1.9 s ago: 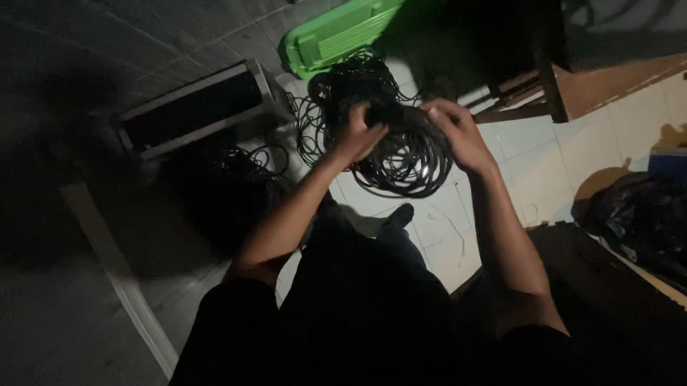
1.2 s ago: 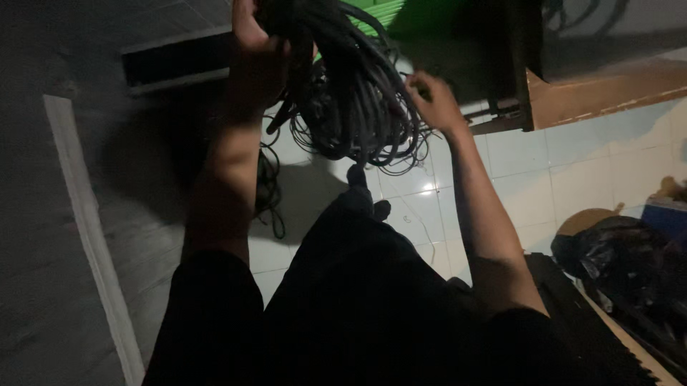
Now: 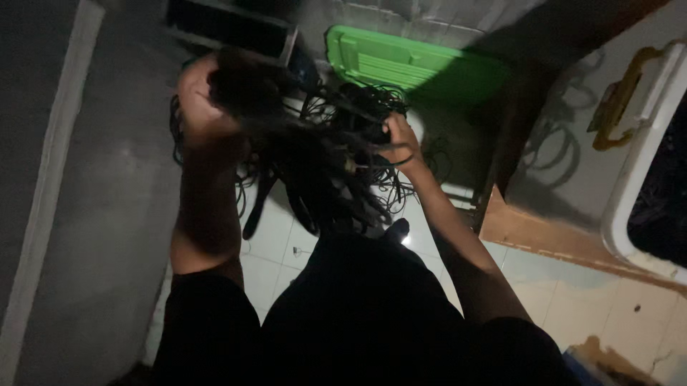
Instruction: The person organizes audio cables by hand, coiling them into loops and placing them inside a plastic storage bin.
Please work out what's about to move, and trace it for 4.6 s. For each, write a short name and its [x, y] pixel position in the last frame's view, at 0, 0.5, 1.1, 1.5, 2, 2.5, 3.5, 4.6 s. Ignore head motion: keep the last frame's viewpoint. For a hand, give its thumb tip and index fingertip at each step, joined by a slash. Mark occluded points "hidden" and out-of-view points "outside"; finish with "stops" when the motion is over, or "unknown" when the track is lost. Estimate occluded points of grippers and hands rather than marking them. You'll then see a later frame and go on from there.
large coiled black audio cable: [295, 137] [210, 140] [251, 94] [296, 105] [308, 83] [286, 81] [262, 69] [275, 36]
small black cable coil: [370, 113] [346, 110] [353, 82] [351, 26] [342, 13] [320, 17] hidden hidden
left hand: [252, 85]/[237, 65] [159, 81]/[141, 72] [208, 67]/[201, 60] [275, 72]/[268, 56] [293, 34]/[281, 11] [271, 55]/[261, 31] [264, 58]/[260, 35] outside
right hand: [375, 143]/[386, 126] [355, 135]/[355, 112] [372, 83]/[372, 80] [361, 22]/[357, 26] outside/[315, 14] outside outside/[302, 2] [346, 114]/[345, 120]

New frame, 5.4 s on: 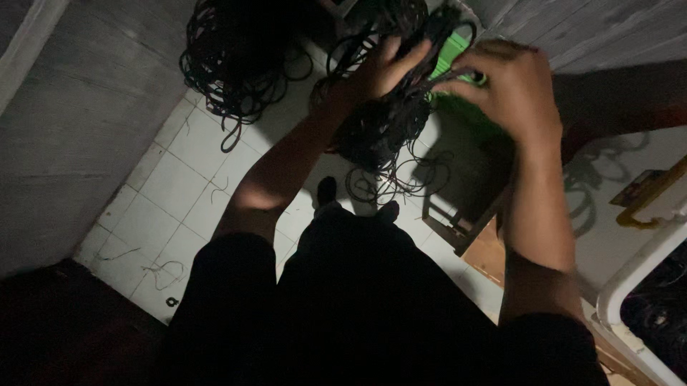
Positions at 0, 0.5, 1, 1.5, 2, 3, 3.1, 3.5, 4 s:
large coiled black audio cable: [389, 91] [420, 113] [427, 103] [420, 119] [504, 201] outside outside outside outside
left hand: [424, 63]/[413, 53] [425, 135]/[427, 116] [405, 77]/[408, 80] [410, 70]/[410, 82] [534, 148]/[528, 173] outside outside outside outside
right hand: [438, 89]/[460, 71] [470, 34]/[479, 31] [426, 65]/[429, 45] [454, 125]/[452, 105] [542, 211]/[543, 190] outside outside outside outside

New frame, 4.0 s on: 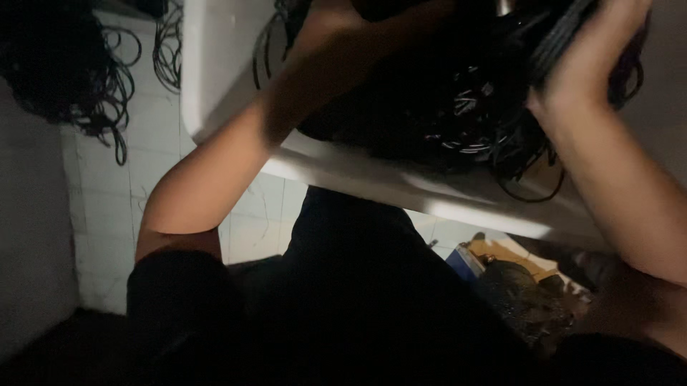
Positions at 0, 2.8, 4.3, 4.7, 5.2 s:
large coiled black audio cable: [472, 54] [444, 44] hidden hidden hidden
left hand: [426, 24]/[430, 15] [408, 81]/[409, 38] [237, 199]/[224, 171] [222, 175]/[208, 148] [197, 199]/[176, 174]
right hand: outside outside [295, 154]/[283, 144] [274, 130]/[264, 122] [231, 151]/[227, 145]

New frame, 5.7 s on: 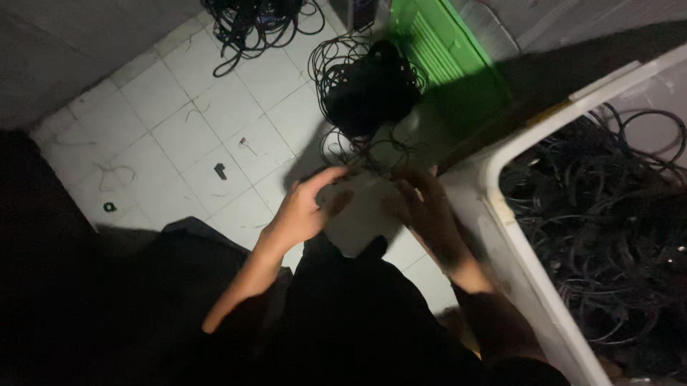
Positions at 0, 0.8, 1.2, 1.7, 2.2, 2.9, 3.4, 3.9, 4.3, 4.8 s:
left hand: [349, 197]/[353, 170] [308, 49]/[313, 26] outside outside outside outside outside outside [318, 5]/[322, 7] outside
right hand: [395, 187]/[393, 177] [366, 53]/[363, 46] [357, 4]/outside outside outside outside outside [366, 4]/[384, 8] [380, 7]/[384, 6] outside

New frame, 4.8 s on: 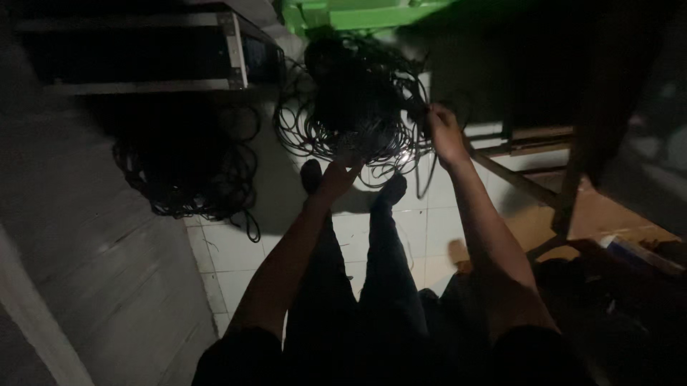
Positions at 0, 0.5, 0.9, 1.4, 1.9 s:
loosely looped black cable bundle: [386, 96] [465, 131] [443, 145] [397, 5] [371, 25]
left hand: [364, 161]/[362, 153] [407, 140]/[387, 103] [420, 64]/[441, 79] [364, 61]/[377, 39] [363, 28]/[396, 20]
right hand: [431, 111]/[424, 110] [522, 141]/[512, 137] [412, 211]/[414, 183] [416, 115]/[468, 38] [377, 108]/[405, 31]

